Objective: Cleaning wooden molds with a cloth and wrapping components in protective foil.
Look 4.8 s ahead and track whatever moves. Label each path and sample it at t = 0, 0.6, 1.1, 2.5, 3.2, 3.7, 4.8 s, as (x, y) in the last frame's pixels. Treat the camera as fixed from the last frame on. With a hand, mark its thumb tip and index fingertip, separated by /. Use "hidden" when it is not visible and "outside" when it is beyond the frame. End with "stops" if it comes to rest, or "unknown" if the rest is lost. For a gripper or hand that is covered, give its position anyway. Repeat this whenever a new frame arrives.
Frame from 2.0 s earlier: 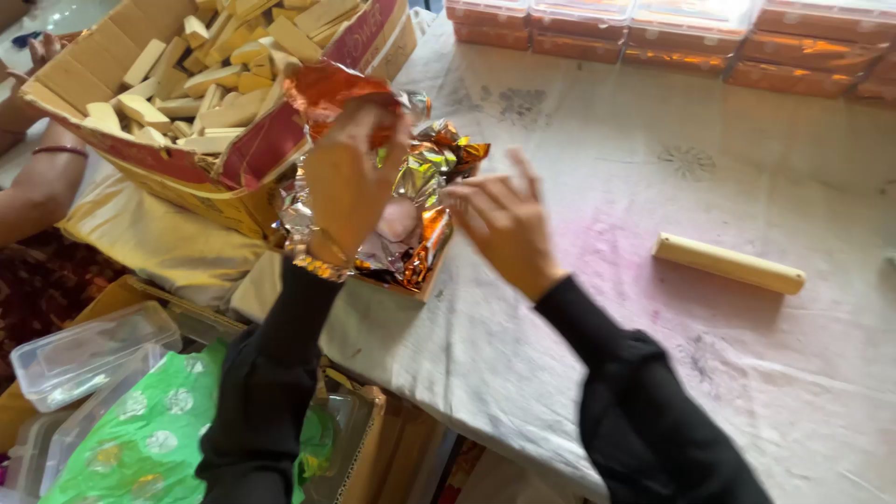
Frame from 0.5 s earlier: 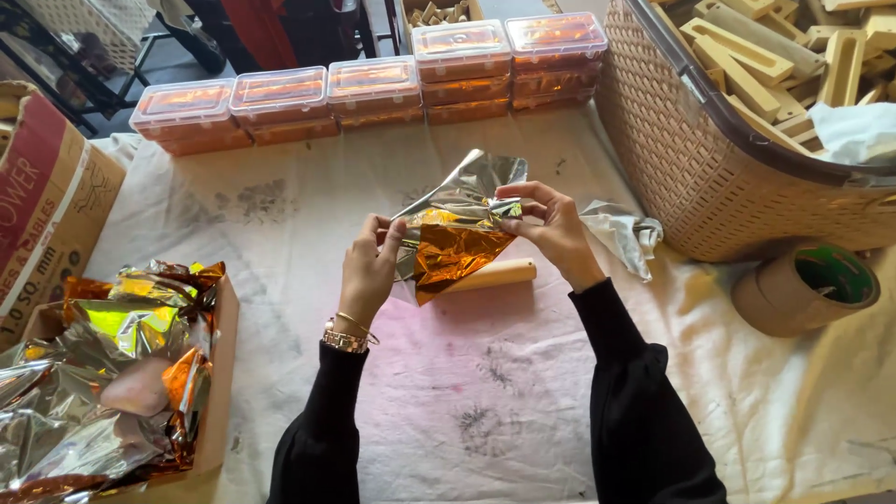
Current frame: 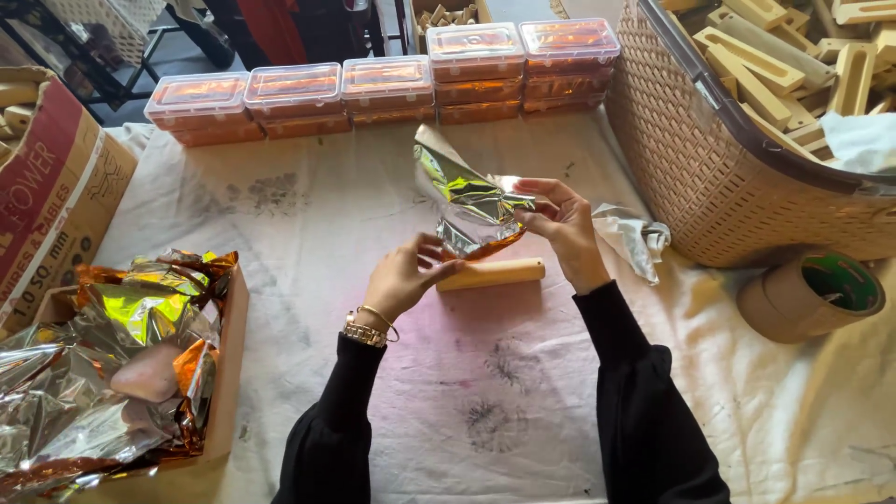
copper and silver foil sheet: (469, 199) (482, 211) (353, 124) (463, 224) (442, 228) (457, 229) (461, 233)
pale rounded wooden mold: (490, 274) (490, 274) (480, 273) (494, 229) (462, 272) (457, 279) (472, 283)
left hand: (463, 268)/(447, 258) (453, 262)/(440, 254) (346, 199)/(331, 202) (509, 322)/(491, 294) (439, 284)/(423, 273) (442, 303)/(419, 242) (437, 304)/(432, 277)
right hand: (519, 214)/(520, 183) (521, 208)/(533, 179) (494, 281)/(492, 251) (510, 252)/(520, 227) (483, 283)/(478, 253) (490, 289)/(480, 264) (516, 287)/(508, 265)

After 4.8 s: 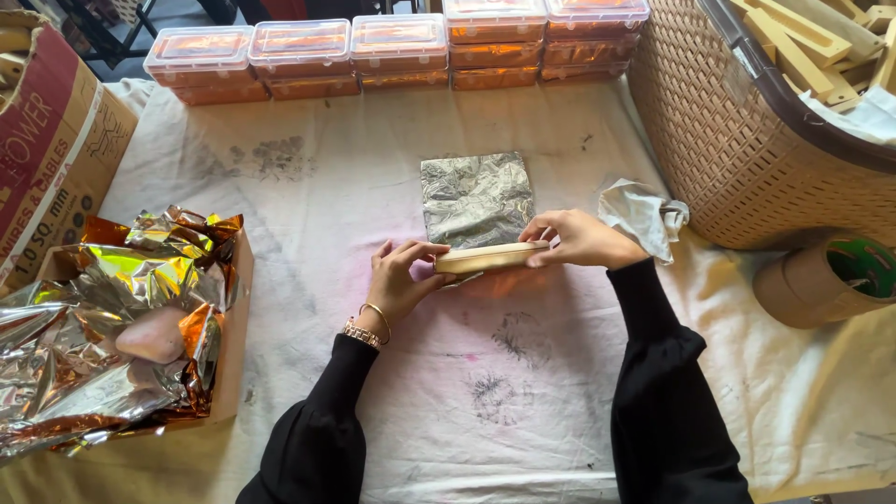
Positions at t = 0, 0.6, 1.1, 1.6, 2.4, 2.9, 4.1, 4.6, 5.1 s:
copper and silver foil sheet: (477, 207) (476, 213) (475, 212) (483, 216) (483, 217) (488, 230) (494, 224) (488, 219) (482, 218)
pale rounded wooden mold: (490, 258) (470, 256) (452, 260) hidden hidden hidden hidden hidden hidden
left hand: (451, 279)/(446, 251) (451, 274)/(443, 247) (448, 273)/(444, 253) (442, 265)/(442, 254) (439, 255)/(440, 251) (444, 256)/(437, 236) (465, 283)/(460, 254) (460, 275)/(453, 247) (456, 268)/(445, 246)
right hand: (533, 264)/(525, 242) (519, 267)/(504, 244) (520, 259)/(507, 235) (515, 236)/(516, 232) (505, 262)/(497, 241) (503, 263)/(498, 237) (509, 273)/(501, 246) (505, 265)/(499, 240) (504, 261)/(502, 239)

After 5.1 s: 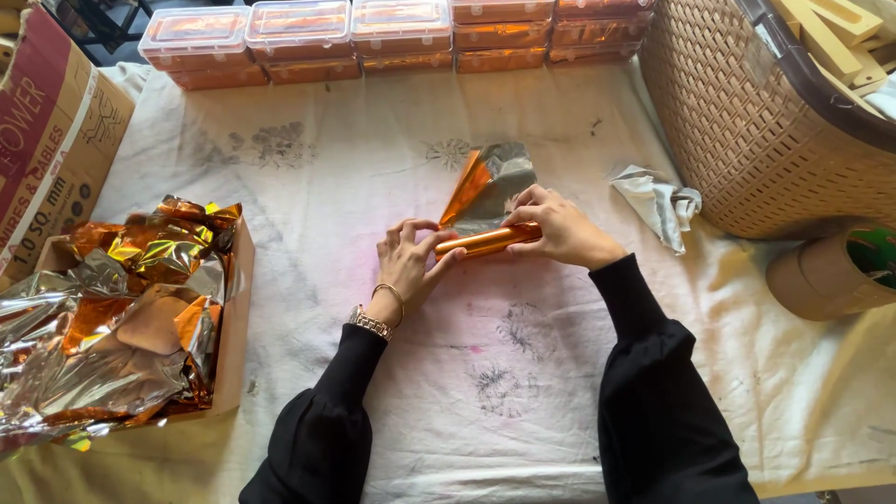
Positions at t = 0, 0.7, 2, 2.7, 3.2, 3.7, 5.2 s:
copper and silver foil sheet: (487, 207) (486, 221) (476, 209) (477, 225) (477, 227) (480, 229) (484, 232)
left hand: (460, 258)/(450, 235) (449, 261)/(441, 225) (442, 253)/(429, 221) (443, 243)/(430, 240) (456, 262)/(441, 238) (451, 249)/(439, 239) (449, 252)/(419, 198)
right hand: (510, 251)/(508, 228) (511, 242)/(515, 208) (508, 228)/(511, 208) (510, 230)/(514, 208) (512, 229)/(519, 219) (515, 230)/(510, 197) (516, 230)/(510, 187)

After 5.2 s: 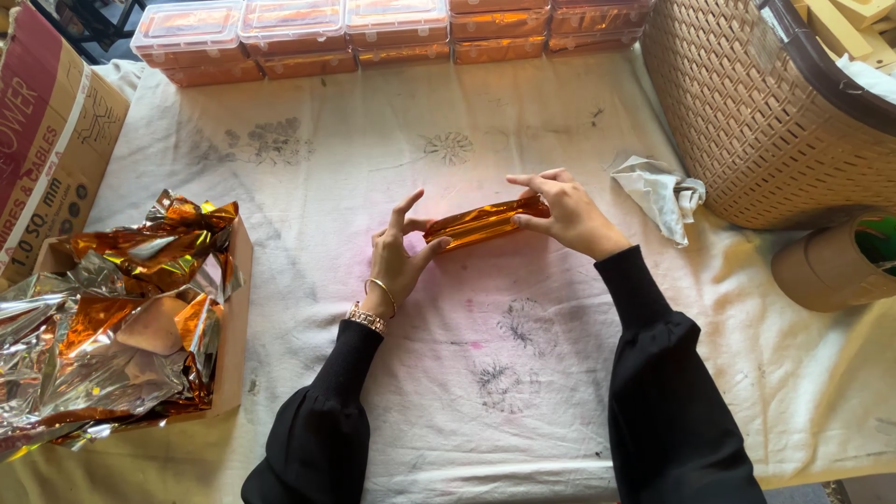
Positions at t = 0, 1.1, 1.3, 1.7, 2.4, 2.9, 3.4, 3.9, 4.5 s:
copper and silver foil sheet: (483, 223) (472, 227) (464, 223) (390, 180) (372, 180) stops
crumpled white cloth: (658, 193) (658, 193) (658, 193) (658, 193) (658, 193) (658, 193) (641, 177) (543, 210) (510, 267)
left hand: (449, 243)/(417, 189) (457, 254)/(441, 220) (445, 244)/(431, 220) (372, 209)/(345, 200) (357, 202)/(334, 211) (352, 199)/(319, 195) (337, 194)/(317, 189) (445, 227)/(433, 186) (499, 274)/(495, 256)
right hand: (516, 220)/(509, 176) (513, 221)/(507, 204) (510, 215)/(504, 193) (504, 225)/(500, 198) (503, 226)/(500, 198) (504, 226)/(501, 197) (628, 201)/(639, 168) (558, 228)/(549, 214) outside

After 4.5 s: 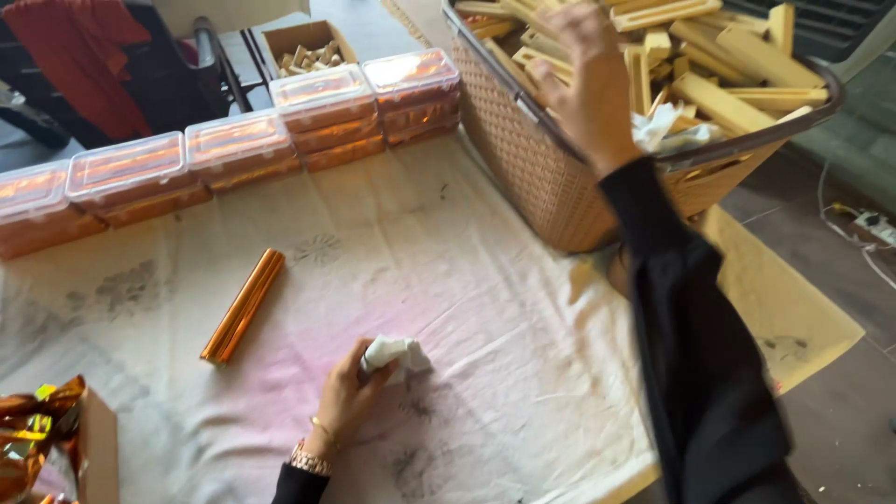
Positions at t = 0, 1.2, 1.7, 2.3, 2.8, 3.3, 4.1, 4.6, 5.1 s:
crumpled white cloth: (395, 357) (394, 363) (394, 369) (396, 368) (399, 366) (397, 364) (390, 361) (380, 371) (380, 383)
half-round wooden mold: hidden (711, 41) (742, 52) (565, 125) stops
yellow slotted wooden mold: hidden (684, 106) (684, 106) (684, 106) (651, 41) (575, 106) (574, 86) (560, 17) (353, 343)
yellow slotted wooden mold: (637, 81) (637, 81) (637, 81) (637, 81) (637, 81) (637, 81) (572, 100) (567, 38) (336, 363)
left hand: (391, 363)/(384, 346) (391, 372)/(383, 354) (391, 378)/(383, 362) (389, 382)/(384, 361) (392, 379)/(385, 360) (392, 375)/(385, 360) (388, 372)/(381, 356) (381, 380)/(372, 362) (381, 391)/(372, 371)
right hand: (537, 55)/(548, 25) (730, 56)/(744, 38) (799, 51)/(806, 39) (699, 89)/(730, 58) (666, 37)/(674, 19) (630, 117)/(645, 86) (583, 123)/(589, 93) (571, 58)/(589, 25) (371, 360)/(345, 313)

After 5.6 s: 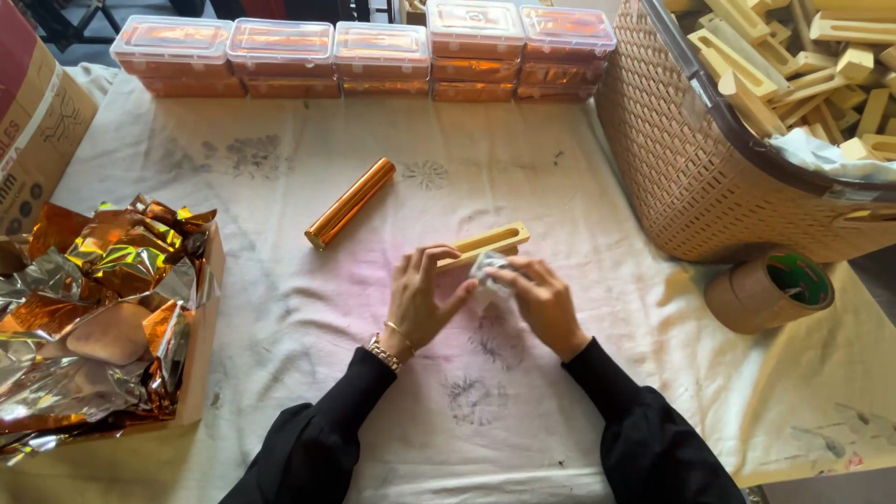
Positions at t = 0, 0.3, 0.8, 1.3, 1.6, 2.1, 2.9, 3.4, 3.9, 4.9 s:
crumpled white cloth: (493, 273) (525, 261) (528, 256) (528, 258) (492, 274) (487, 273) (510, 262) (514, 262) (512, 263) (524, 259)
yellow slotted wooden mold: (483, 244) (466, 231) (454, 223) stops
yellow slotted wooden mold: (469, 260) (466, 260) (484, 274) (490, 275) (501, 269) stops
left hand: (472, 282)/(454, 250) (427, 262)/(430, 236) (459, 298)/(452, 256) (456, 303)/(456, 267) stops
right hand: (507, 287)/(488, 274) (524, 274)/(520, 248) (538, 264)/(536, 244) (534, 276)/(531, 257) (501, 292)/(488, 270) (497, 291)/(479, 268) (527, 281)/(512, 257) (520, 282)/(513, 259) (520, 282)/(509, 259) (527, 276)/(521, 254)

